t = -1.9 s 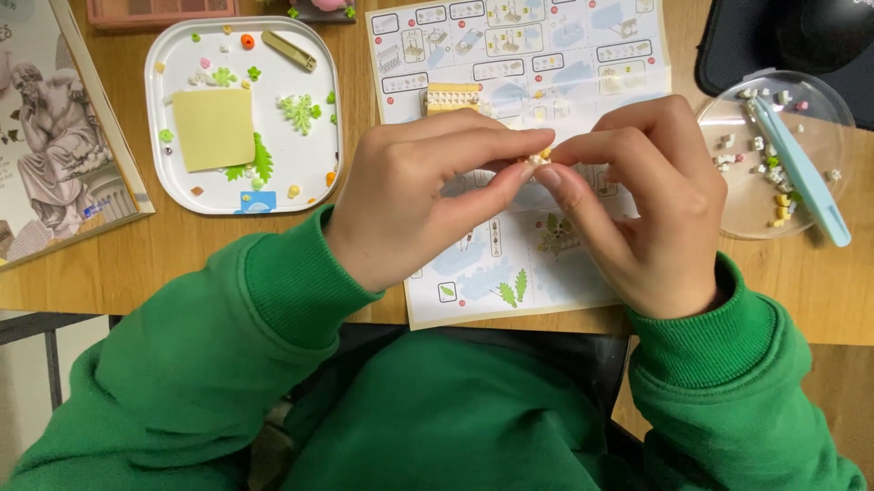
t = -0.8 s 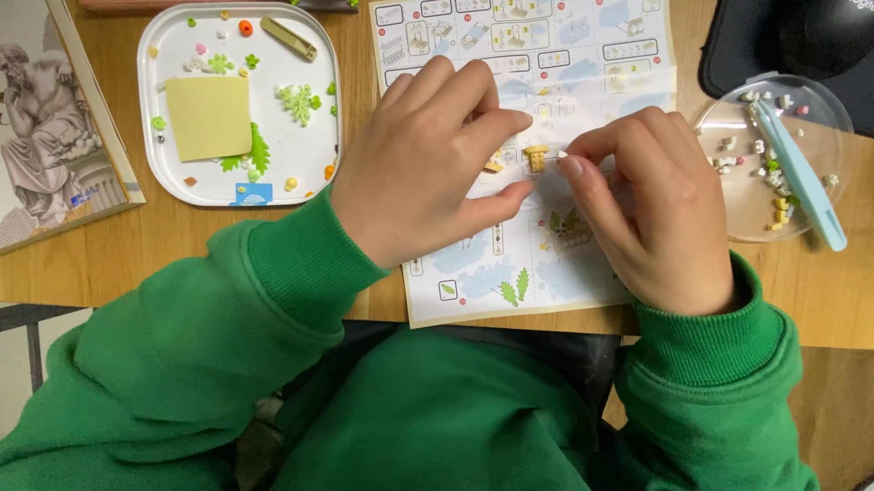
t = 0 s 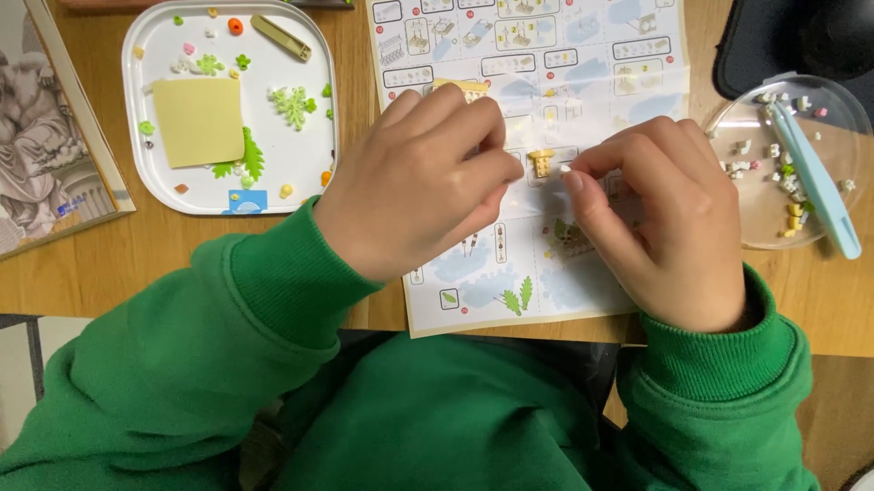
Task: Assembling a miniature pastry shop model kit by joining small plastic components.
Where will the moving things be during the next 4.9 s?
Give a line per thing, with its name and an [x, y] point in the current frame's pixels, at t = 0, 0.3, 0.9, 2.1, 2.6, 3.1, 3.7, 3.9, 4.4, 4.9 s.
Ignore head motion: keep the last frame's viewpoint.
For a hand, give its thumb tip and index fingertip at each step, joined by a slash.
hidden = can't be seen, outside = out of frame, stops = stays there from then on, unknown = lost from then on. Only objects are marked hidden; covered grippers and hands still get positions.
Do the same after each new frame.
yellow brick assembly with white studs: [498, 172] [498, 172] [498, 172] [498, 172] [548, 176] [598, 172] [479, 215] [377, 222] [128, 239] [297, 228]
gold metal brick separator tool: [280, 37] [280, 37] [280, 37] [280, 37] [280, 37] [280, 37] [280, 37] [280, 37] [330, 98] [425, 213]
left hand: [495, 172]/[496, 172] [485, 178]/[541, 153] [539, 185]/[559, 171] [504, 174]/[504, 142] [537, 181]/[550, 163] [584, 184]/[613, 147] [465, 218]/[491, 196] [333, 264]/[346, 240] [135, 263]/[135, 209] [314, 250]/[302, 193]
right hand: [575, 172]/[584, 179] [574, 172]/[584, 180] [568, 181]/[574, 187] [554, 182]/[553, 163] [547, 186]/[558, 161] [596, 174]/[608, 167] [824, 205]/[871, 187] [528, 205]/[513, 152] [285, 3]/[331, 23] [425, 218]/[437, 163]

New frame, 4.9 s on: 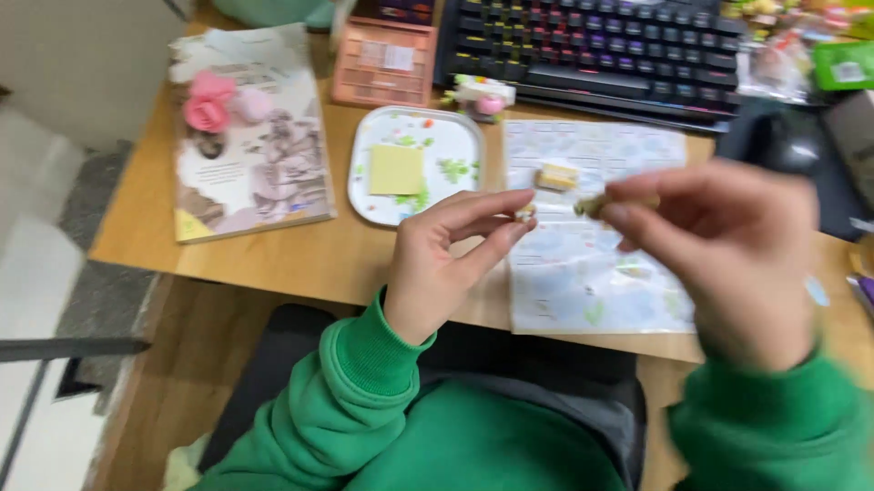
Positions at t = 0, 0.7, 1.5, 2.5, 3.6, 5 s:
yellow brick assembly with white studs: [526, 213] [666, 245] [667, 239] [647, 225] [626, 248] [628, 260]
gold metal brick separator tool: [608, 205] [675, 255] [667, 247] [651, 249] [626, 257] [638, 257]
left hand: [524, 230]/[530, 196] [652, 258]/[670, 224] [655, 247]/[674, 226] [642, 241]/[658, 207] [613, 256]/[630, 230] [611, 267]/[627, 248]
right hand: [603, 210]/[611, 185] [670, 262]/[688, 251] [663, 255]/[686, 250] [656, 261]/[664, 251] [633, 266]/[631, 255] [643, 267]/[648, 258]

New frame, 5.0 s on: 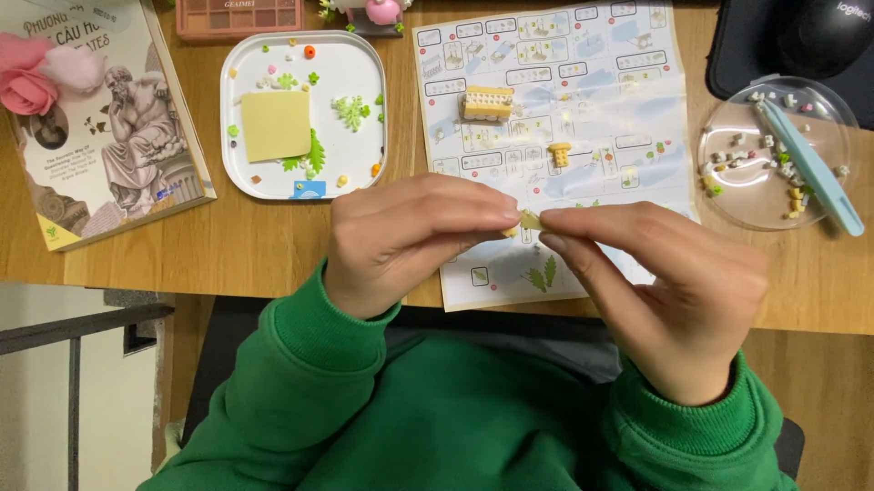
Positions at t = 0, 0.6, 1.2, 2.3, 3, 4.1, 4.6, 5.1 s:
yellow brick assembly with white studs: [511, 229] [504, 222] [503, 221] hidden hidden hidden hidden [495, 159]
small yellow brick assembly: [559, 154] [559, 154] [559, 154] [559, 154] [559, 154] [553, 137] stops
gold metal brick separator tool: [531, 220] [525, 219] [525, 218] [553, 202] [577, 193] hidden hidden hidden
left hand: [499, 236]/[509, 212] [502, 230]/[486, 193] [504, 232]/[481, 199] [534, 199]/[542, 189] [523, 185]/[523, 177] [509, 178]/[523, 163] [510, 175]/[526, 165] [488, 164]/[508, 125]
right hand: [544, 230]/[548, 218] [543, 226]/[543, 218] [539, 221]/[547, 215] [565, 212]/[572, 208] [587, 206]/[591, 201] [571, 197]/[565, 187] [590, 194]/[588, 185] [577, 148]/[585, 113]

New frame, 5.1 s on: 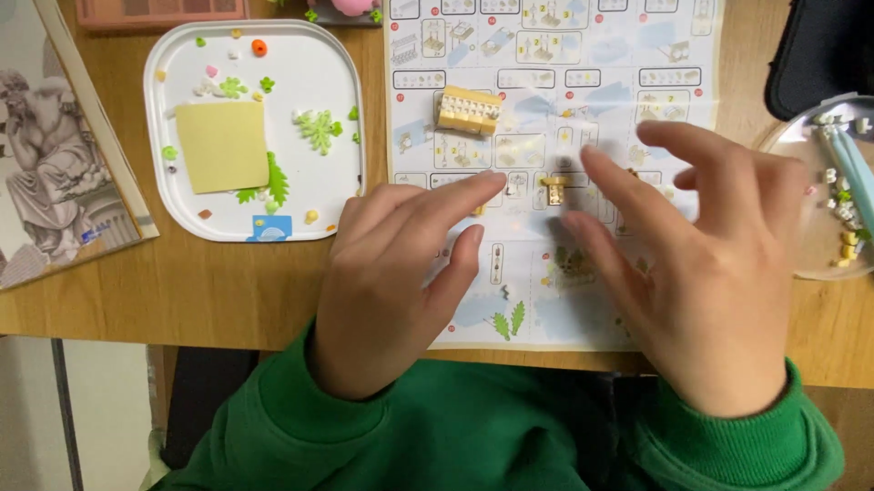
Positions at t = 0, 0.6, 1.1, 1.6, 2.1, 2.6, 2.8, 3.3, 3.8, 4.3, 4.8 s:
yellow brick assembly with white studs: [478, 211] hidden hidden [497, 199] stops
small yellow brick assembly: [553, 190] [553, 235] [571, 249] [564, 254] [552, 237] [545, 248] [556, 267] [537, 243] [518, 220] [547, 264] [580, 244]
left hand: [469, 223]/[493, 181] [543, 236]/[535, 234] [564, 258]/[552, 242] [546, 266]/[566, 242] [532, 240]/[548, 228] [533, 273]/[528, 274] [535, 280]/[521, 296] [555, 181]/[518, 193] [509, 233]/[477, 236] [520, 266]/[505, 275] [566, 284]/[555, 287]
right hand: [581, 197]/[594, 158] [562, 225]/[576, 220] [588, 250]/[588, 244] [573, 259]/[593, 263] [567, 242]/[574, 247] [568, 260]/[575, 262] [581, 271]/[581, 262] [586, 132]/[600, 151] [547, 209]/[537, 178] [544, 276]/[561, 261] [604, 254]/[625, 243]

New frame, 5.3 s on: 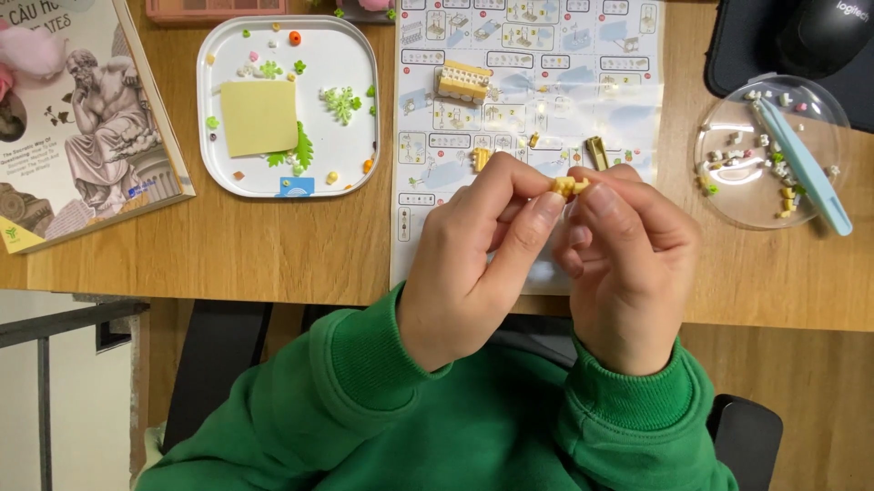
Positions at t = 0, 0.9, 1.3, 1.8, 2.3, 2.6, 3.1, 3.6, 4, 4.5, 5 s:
yellow brick assembly with white studs: [482, 158] [482, 158] [482, 158] hidden hidden hidden hidden [481, 155] [503, 147] [531, 171] [524, 173]
small yellow brick assembly: [568, 185] [578, 193] [580, 229] [585, 200] [636, 197] [629, 203] [608, 192] [549, 188] [552, 184] hidden hidden
tiny yellow brick: [534, 139] [534, 139] [534, 139] [563, 148] [595, 158] [596, 159] [576, 163] [530, 125] stops
left hand: [552, 202]/[549, 218] [559, 205]/[563, 196] [562, 231]/[556, 229] [516, 132]/[507, 151] [589, 151]/[591, 153] [589, 174]/[607, 154] [560, 171]/[572, 160] [473, 167]/[482, 134] [495, 151]/[488, 146] [517, 178]/[522, 176] [524, 179]/[517, 180]
right hand: [593, 194]/[575, 182] [589, 199]/[579, 187] [587, 227]/[580, 217] [594, 204]/[592, 199] [658, 202]/[645, 188] [653, 208]/[642, 195] [630, 194]/[614, 183] [565, 179]/[561, 174] [564, 177]/[562, 154] [536, 180]/[546, 162] [533, 182]/[543, 181]

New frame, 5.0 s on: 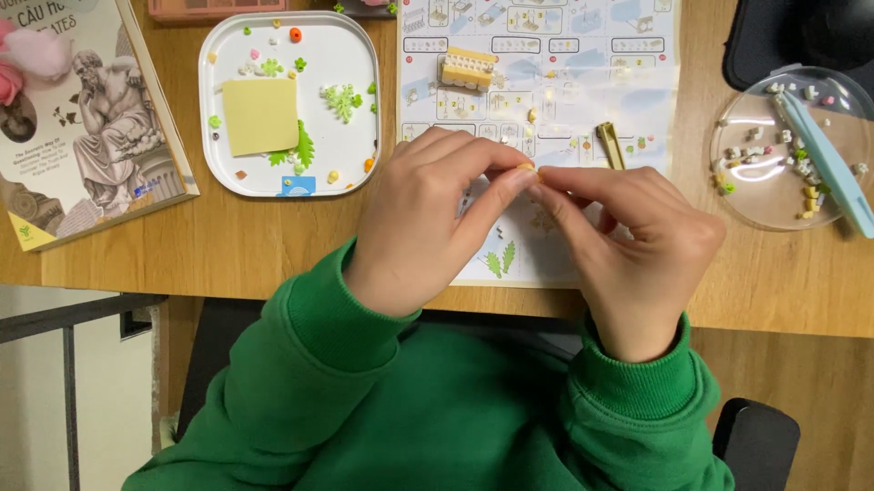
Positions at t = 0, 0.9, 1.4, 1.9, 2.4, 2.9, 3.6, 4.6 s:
yellow brick assembly with white studs: [527, 168] [543, 172] [541, 168] [539, 163] [509, 139] [511, 152] hidden hidden
left hand: [526, 173]/[520, 176] [532, 179]/[536, 174] [535, 186]/[563, 168] [526, 173]/[533, 156] [490, 141]/[505, 132] [491, 156]/[513, 149] [485, 158]/[486, 159] [472, 111]/[495, 139]
right hand: [537, 177]/[547, 176] [558, 181]/[561, 155] [584, 170]/[525, 187] [551, 164]/[515, 214] [531, 167]/[523, 151] [526, 162]/[507, 185] [616, 169]/[604, 158] [561, 187]/[575, 180]

